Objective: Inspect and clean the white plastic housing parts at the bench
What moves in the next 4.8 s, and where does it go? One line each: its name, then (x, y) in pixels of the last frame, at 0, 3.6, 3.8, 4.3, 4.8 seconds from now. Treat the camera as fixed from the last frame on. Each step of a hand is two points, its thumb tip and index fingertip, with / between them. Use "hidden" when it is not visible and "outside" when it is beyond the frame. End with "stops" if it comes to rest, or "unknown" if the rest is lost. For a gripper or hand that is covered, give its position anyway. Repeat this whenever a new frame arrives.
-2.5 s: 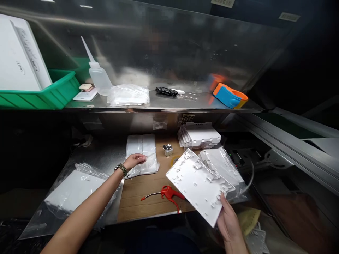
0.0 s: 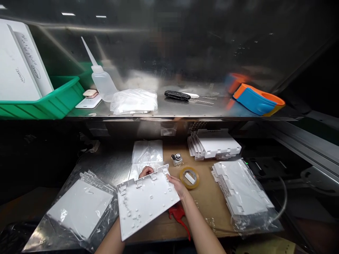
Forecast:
white plastic housing panel: hidden outside (338, 215) (259, 227) (247, 226)
left hand: (156, 174)/(154, 176) (226, 187)/(217, 170) (272, 200)/(237, 159) outside/(189, 189) outside/(183, 193)

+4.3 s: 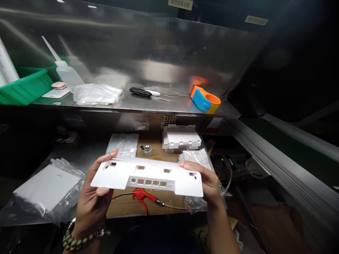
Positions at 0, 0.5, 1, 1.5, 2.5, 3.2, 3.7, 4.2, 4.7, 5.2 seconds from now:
white plastic housing panel: (147, 177) (146, 180) (147, 180) (149, 178) (143, 188) (137, 185) (136, 184) (136, 187) (136, 174) (141, 172)
left hand: (104, 185)/(110, 156) (98, 186)/(106, 158) (99, 186)/(108, 160) (101, 190)/(107, 161) (85, 164)/(121, 158) (56, 191)/(108, 181) (54, 196)/(111, 182) (56, 201)/(111, 185) (91, 172)/(104, 167) (94, 183)/(106, 178)
right hand: (189, 176)/(186, 168) (182, 176)/(179, 166) (182, 176)/(178, 168) (181, 173)/(179, 163) (186, 199)/(181, 200) (186, 186)/(180, 186) (185, 183)/(181, 181) (188, 162)/(180, 153) (172, 176)/(170, 169) (177, 175)/(174, 171)

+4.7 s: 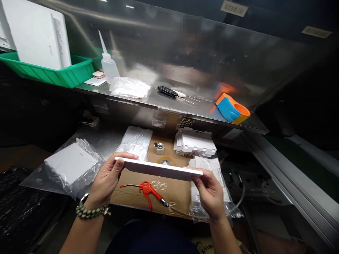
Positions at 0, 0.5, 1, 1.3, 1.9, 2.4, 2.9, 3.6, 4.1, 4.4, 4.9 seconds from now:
white plastic housing panel: (159, 169) (164, 168) (151, 171) (124, 180) (110, 166) (121, 164) (118, 164) (119, 168) (116, 168) (113, 169) (121, 182)
small white wiping pad: hidden hidden hidden (161, 165) (158, 156) (105, 199) (170, 166) (164, 172) (172, 166) (170, 160) (165, 142)
left hand: (121, 157)/(131, 156) (127, 169)/(135, 166) (94, 157)/(111, 156) (99, 178)/(111, 172) (82, 169)/(101, 157) (106, 163)/(127, 150) (81, 172)/(106, 152) (79, 175)/(96, 151) (78, 175)/(91, 152) (73, 179)/(90, 148) (81, 195)/(77, 187)
right hand: (193, 179)/(192, 172) (195, 179)/(193, 175) (187, 183)/(183, 179) (166, 176)/(163, 171) (157, 158)/(159, 154) (114, 200)/(104, 198) (171, 168)/(172, 166) (168, 175)/(164, 170) (174, 170)/(171, 167) (172, 163)/(170, 160) (167, 145)/(165, 142)

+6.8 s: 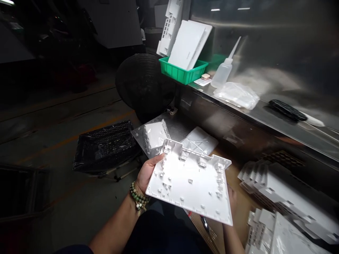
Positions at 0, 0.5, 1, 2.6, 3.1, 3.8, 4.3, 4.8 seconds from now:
white plastic housing panel: (191, 181) (166, 181) (126, 181) (158, 173) (228, 208) (221, 214) (183, 169) (203, 174)
red air blow gun: hidden hidden (167, 207) (197, 189) stops
left hand: (167, 155)/(183, 156) (133, 156)/(155, 153) (113, 184)/(115, 182) (145, 167)/(150, 157) (195, 160)/(194, 158) (202, 153)/(199, 151) (201, 164)/(199, 162) (200, 152)/(206, 151)

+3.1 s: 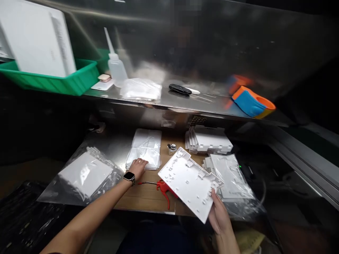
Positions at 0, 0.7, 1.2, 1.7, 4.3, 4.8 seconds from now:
white plastic housing panel: (190, 183) (188, 193) (142, 185) (162, 172) hidden hidden
clear plastic film sheet: (145, 152) (148, 157) (140, 157) hidden hidden hidden
left hand: (150, 165)/(149, 163) (152, 155)/(148, 154) (154, 166)/(153, 165) (149, 155)/(154, 150) unknown
right hand: (212, 189)/(206, 183) (213, 200)/(205, 193) unknown

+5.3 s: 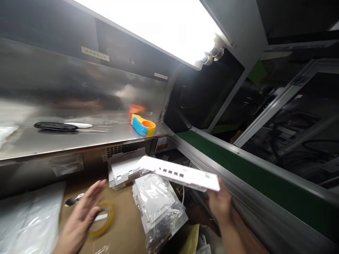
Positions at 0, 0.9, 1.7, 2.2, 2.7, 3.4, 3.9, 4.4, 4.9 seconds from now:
white plastic housing panel: (180, 174) outside outside outside outside outside outside outside outside
right hand: (208, 184)/(206, 175) (118, 224)/(107, 221) (122, 223)/(104, 228) (120, 223)/(109, 217) (118, 219)/(116, 203) (105, 225)/(107, 217) (114, 222)/(114, 216) (113, 228)/(111, 225) (116, 231)/(113, 228)

